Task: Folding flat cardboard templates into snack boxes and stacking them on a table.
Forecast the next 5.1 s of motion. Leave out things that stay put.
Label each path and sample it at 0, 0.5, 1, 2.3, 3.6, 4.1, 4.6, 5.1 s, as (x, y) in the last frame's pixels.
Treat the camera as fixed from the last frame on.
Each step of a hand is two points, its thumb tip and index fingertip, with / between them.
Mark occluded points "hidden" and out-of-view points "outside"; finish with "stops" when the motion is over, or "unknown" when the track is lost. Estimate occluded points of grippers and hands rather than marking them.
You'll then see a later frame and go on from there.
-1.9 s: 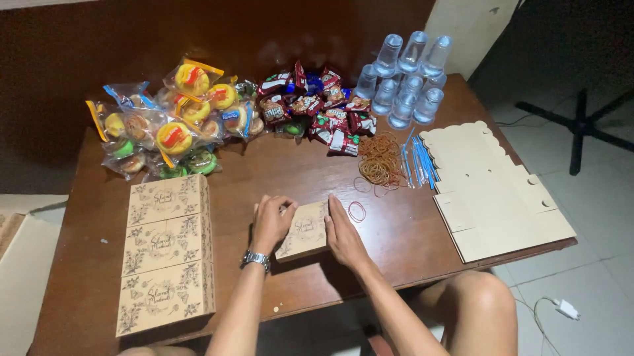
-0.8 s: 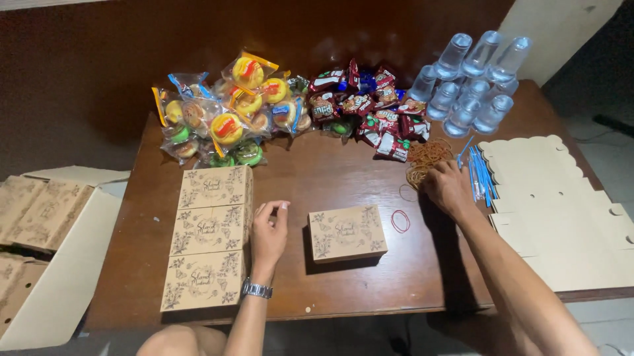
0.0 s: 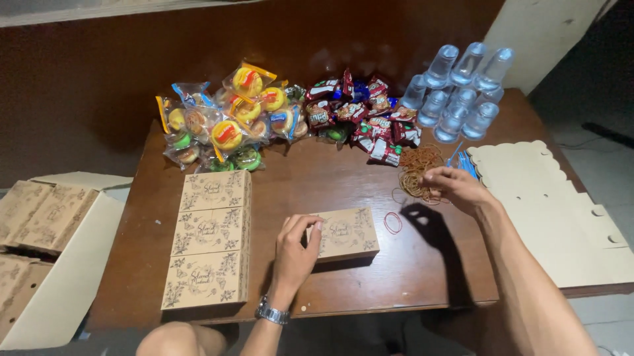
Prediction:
thin tan rubber band: (417, 186) (350, 259) (350, 287) hidden hidden hidden hidden hidden
left hand: (318, 225)/(322, 222) (315, 247)/(314, 262) (335, 278)/(326, 280) (358, 257)/(365, 211) (363, 278)/(359, 221) (358, 274)/(375, 211) (361, 267)/(372, 203) (355, 265)/(370, 200)
right hand: (425, 180)/(424, 178) (376, 247)/(372, 246) (366, 304)/(367, 304) (356, 239)/(372, 202) (354, 258)/(357, 214) (355, 256)/(360, 218) (357, 239)/(368, 215) (357, 236)/(369, 214)

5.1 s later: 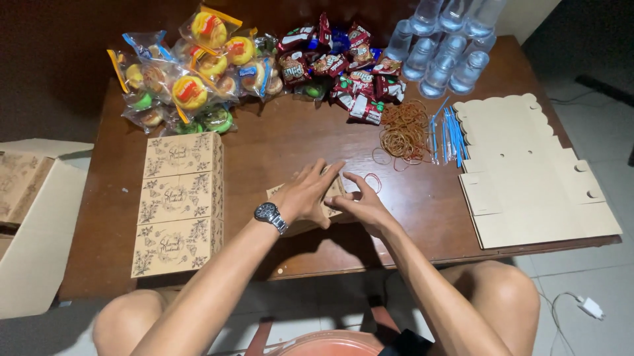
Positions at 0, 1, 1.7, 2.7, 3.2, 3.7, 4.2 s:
floral printed brown snack box: (307, 202) (318, 197) (319, 188) (319, 198) stops
left hand: (326, 230)/(343, 161) (330, 231)/(322, 224) (326, 225)/(326, 229) (322, 233)/(325, 226) (306, 185)/(310, 180) (311, 173)/(317, 176) (311, 178)/(316, 185)
right hand: (330, 200)/(345, 176) (340, 189)/(341, 189) (341, 179)/(348, 184) (342, 189)/(344, 183) (333, 193)/(342, 182) stops

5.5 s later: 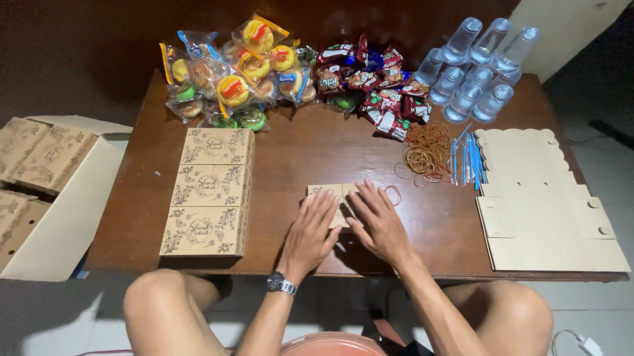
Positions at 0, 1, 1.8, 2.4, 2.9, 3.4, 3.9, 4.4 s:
floral printed brown snack box: (342, 205) (342, 203) (342, 207) (308, 167) (201, 124) (203, 127) (202, 128) (195, 128)
thin tan rubber band: (343, 197) (343, 197) (342, 206) (308, 166) (200, 121) (202, 124) (200, 125) (194, 125)
left hand: (342, 227)/(339, 199) (348, 230)/(350, 213) (328, 221)/(303, 194) (284, 176)/(277, 152) (174, 128)/(171, 111) (181, 132)/(177, 117) (181, 130)/(179, 123) (168, 129)/(179, 141)
right hand: (345, 220)/(347, 193) (356, 228)/(350, 201) (365, 220)/(380, 193) (333, 183)/(342, 162) (224, 136)/(237, 112) (223, 139)/(234, 114) (220, 139)/(244, 127) (220, 135)/(243, 135)

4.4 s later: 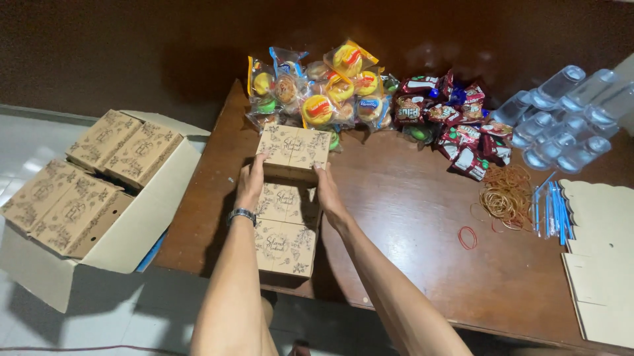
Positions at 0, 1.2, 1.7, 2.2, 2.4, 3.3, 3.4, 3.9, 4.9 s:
flat scalloped cardboard box template: (605, 261) (605, 261) (609, 272) (613, 271) stops
left hand: (269, 150)/(267, 160) (318, 156)/(310, 142) (372, 220)/(362, 198) (360, 222)/(346, 213) (354, 224)/(344, 219) (379, 190)/(359, 197) (378, 188)/(362, 197) (374, 188)/(350, 188) (371, 189)/(354, 199)
right hand: (314, 161)/(327, 161) (556, 264)/(590, 250) (565, 275)/(591, 264) (609, 272)/(605, 277) (599, 269)/(606, 277) (589, 271)/(593, 275) (569, 277)/(597, 275) outside/(626, 273) (624, 293)/(580, 272)

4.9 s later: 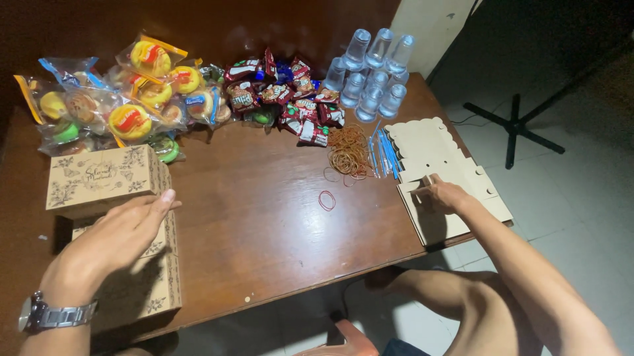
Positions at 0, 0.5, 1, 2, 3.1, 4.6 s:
flat scalloped cardboard box template: (445, 178) (443, 173) (449, 163) (412, 138) (283, 212) (281, 212)
left hand: (170, 192)/(177, 205) (172, 193)/(179, 208) (177, 195)/(171, 200) (196, 217)/(189, 204) (259, 257)/(251, 235) (270, 291)/(270, 256)
right hand: (439, 197)/(413, 193) (438, 180)/(428, 183) (473, 183)/(463, 173) (427, 139)/(422, 121) (262, 263)/(258, 243) (331, 275)/(307, 244)

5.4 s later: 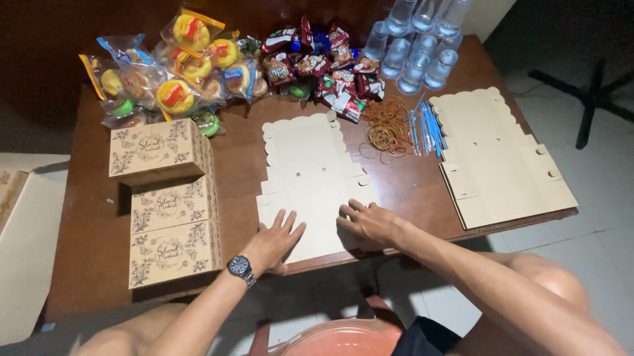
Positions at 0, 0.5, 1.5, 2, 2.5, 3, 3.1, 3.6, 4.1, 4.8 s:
left hand: (283, 270)/(306, 224) (293, 260)/(302, 225) (294, 245)/(292, 236) (295, 250)/(280, 240) (279, 226)/(274, 219) (273, 223)/(281, 202) (273, 225)/(282, 204) (287, 232)/(305, 225) (294, 243)/(314, 225) (287, 246)/(301, 229)
right hand: (363, 243)/(339, 220) (358, 248)/(337, 218) (345, 249)/(336, 223) (353, 225)/(349, 226) (360, 207)/(357, 199) (354, 209)/(340, 199) (355, 209)/(339, 203) (360, 214)/(337, 207) (354, 229)/(322, 222) (361, 226)/(337, 220)

